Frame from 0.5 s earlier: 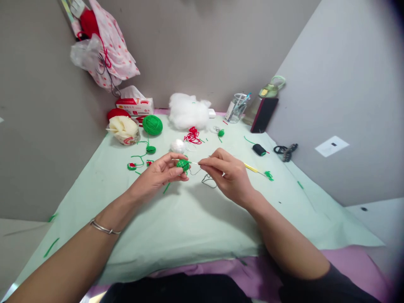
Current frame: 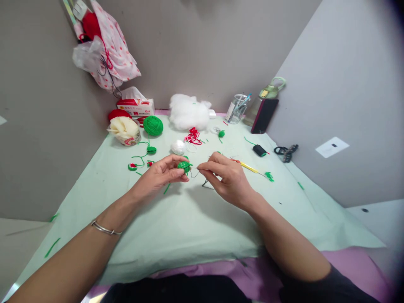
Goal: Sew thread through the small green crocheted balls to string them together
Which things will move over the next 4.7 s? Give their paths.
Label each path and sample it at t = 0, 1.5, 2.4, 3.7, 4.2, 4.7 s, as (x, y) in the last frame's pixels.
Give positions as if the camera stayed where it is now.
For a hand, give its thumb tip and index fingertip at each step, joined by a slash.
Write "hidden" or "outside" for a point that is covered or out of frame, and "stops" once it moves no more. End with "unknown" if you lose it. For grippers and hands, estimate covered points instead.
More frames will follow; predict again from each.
small green crocheted ball: (184, 167) (189, 171) (190, 172) (186, 169) (188, 175) (190, 176)
needle with black thread: (201, 173) (205, 179) (204, 180) (203, 179) (191, 188) (198, 175)
left hand: (186, 169)/(189, 162) (194, 177)/(195, 167) (194, 177)/(196, 169) (184, 167)/(195, 166) (190, 170)/(190, 176) (192, 173)/(187, 177)
right hand: (203, 169)/(197, 173) (201, 170)/(196, 174) (195, 172)/(198, 175) (200, 162)/(196, 164) (192, 170)/(194, 174) (210, 154)/(212, 155)

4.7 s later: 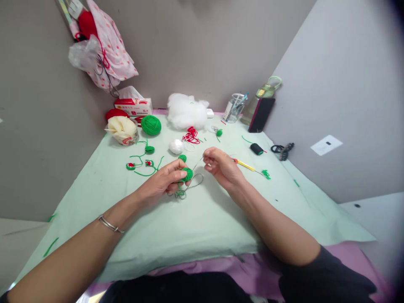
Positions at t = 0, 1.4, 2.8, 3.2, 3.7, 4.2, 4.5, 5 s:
small green crocheted ball: (187, 174) (178, 170) (177, 169) (178, 168) (169, 162) (174, 163) stops
needle with black thread: (196, 173) (235, 142) (217, 158) (226, 160) (222, 176) (217, 181) stops
orange thread snips: (235, 161) (235, 161) (235, 161) (235, 161) (235, 161) (221, 159) (221, 151) (193, 166)
left hand: (189, 172)/(185, 175) (181, 167)/(179, 172) (181, 166)/(178, 170) (179, 163)/(172, 171) (170, 157)/(172, 162) (176, 166)/(179, 158) stops
right hand: (207, 152)/(209, 154) (258, 123)/(258, 136) (217, 144)/(216, 150) (225, 144)/(221, 154) (223, 153)/(213, 160) (225, 159)/(222, 159) (222, 154)/(221, 157) (193, 167)/(190, 176)

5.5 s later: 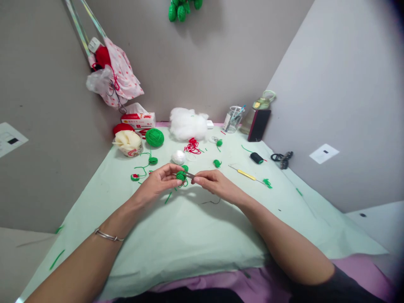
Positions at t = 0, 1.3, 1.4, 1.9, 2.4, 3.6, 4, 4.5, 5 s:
small green crocheted ball: (181, 176) (135, 154) (136, 156) (140, 158) stops
needle with black thread: (213, 201) (213, 201) (213, 201) (195, 187) (195, 184) (181, 185) (199, 193) (199, 191) (202, 190)
orange thread snips: (194, 177) (232, 161) (233, 169) (238, 176) stops
left hand: (183, 180)/(183, 171) (134, 148)/(135, 156) (138, 152)/(137, 155) (186, 184)/(187, 187) (190, 186)/(190, 188) (180, 171)/(181, 173) (190, 184)/(193, 189) (186, 183)/(178, 184) (174, 168)/(166, 167)
right hand: (193, 177)/(195, 188) (232, 158)/(233, 161) (231, 159)/(229, 161) (197, 183)/(195, 186) (195, 176)/(196, 179) (184, 197)/(181, 203) (192, 179)/(190, 186) (195, 173)/(193, 179) (198, 174)/(197, 179)

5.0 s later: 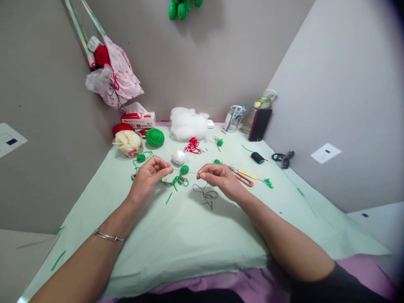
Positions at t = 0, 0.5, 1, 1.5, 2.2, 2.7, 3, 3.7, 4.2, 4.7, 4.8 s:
needle with black thread: (203, 191) (197, 197) (195, 195) (209, 165) (206, 179) (195, 188) (196, 190) (197, 190) (196, 190) (188, 182) (184, 186)
left hand: (174, 169)/(166, 167) (174, 167)/(170, 162) (169, 163)/(165, 160) (166, 161)/(161, 158) (185, 177)/(184, 175) (190, 182)/(188, 183) (191, 185)/(189, 185) (190, 182)/(190, 175) (187, 180)/(187, 178) (179, 169)/(178, 175) (182, 173)/(183, 176)
right hand: (199, 174)/(197, 180) (202, 199)/(204, 205) (207, 200)/(208, 207) (231, 160)/(225, 161) (219, 161)/(216, 160) (196, 177)/(192, 177) (197, 178)/(191, 177) (198, 176)/(195, 179) (190, 180)/(189, 187) (190, 184)/(187, 189) (187, 193)/(182, 196)

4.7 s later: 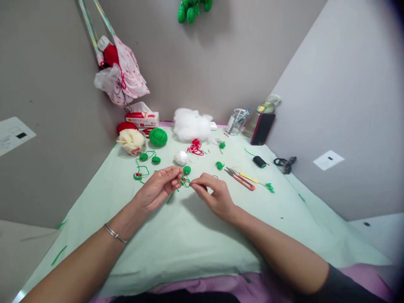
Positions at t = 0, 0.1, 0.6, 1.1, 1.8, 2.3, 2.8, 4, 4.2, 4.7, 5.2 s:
needle with black thread: (190, 183) (186, 187) (199, 190) (200, 190) (201, 187) (199, 187) stops
left hand: (182, 169)/(181, 175) (185, 173)/(185, 176) (192, 186)/(188, 188) (186, 174)/(177, 175) (186, 174)/(194, 169) (185, 176)/(186, 173) (184, 175)/(185, 167) (182, 167)/(186, 168) (184, 169)/(188, 170) (192, 179)/(190, 181) (173, 160)/(165, 171)
right hand: (192, 185)/(189, 189) (189, 193)/(184, 196) (195, 180)/(195, 186) (194, 181)/(194, 187) (207, 165)/(202, 164) (200, 174)/(199, 177) (202, 173)/(198, 172) (201, 183)/(195, 184) (200, 183)/(194, 185) (196, 182)/(195, 186) (198, 179)/(198, 181)

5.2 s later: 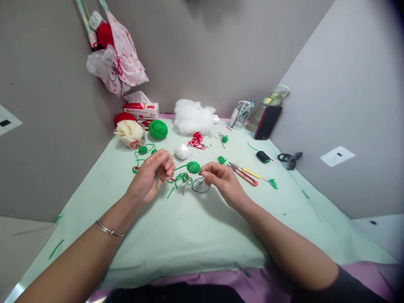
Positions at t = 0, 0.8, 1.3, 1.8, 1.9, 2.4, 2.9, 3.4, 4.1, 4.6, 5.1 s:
small green crocheted ball: (193, 167) (191, 173) (194, 179) (197, 183) (197, 182) (197, 182) (197, 182) (198, 182) (186, 175) (181, 172) (181, 172)
needle with black thread: (200, 183) (199, 185) (200, 188) (201, 188) (202, 189) (203, 188) (204, 189) (211, 177) (214, 178) (231, 147) (252, 150)
left hand: (174, 153)/(165, 165) (193, 177)/(195, 169) (196, 183)/(196, 173) (200, 187)/(198, 179) (200, 187)/(199, 178) (199, 187)/(201, 177) (196, 188)/(196, 189) (201, 184)/(203, 180) (189, 168)/(192, 179) (184, 163)/(186, 173) (182, 163)/(186, 171)
right hand: (200, 173)/(200, 176) (198, 178)/(201, 182) (198, 181)/(195, 177) (201, 185)/(192, 176) (202, 183)/(193, 174) (203, 178)/(197, 178) (194, 184)/(191, 189) (226, 152)/(226, 159) (219, 153)/(216, 156) (247, 140)/(249, 143) (272, 138)/(273, 141)

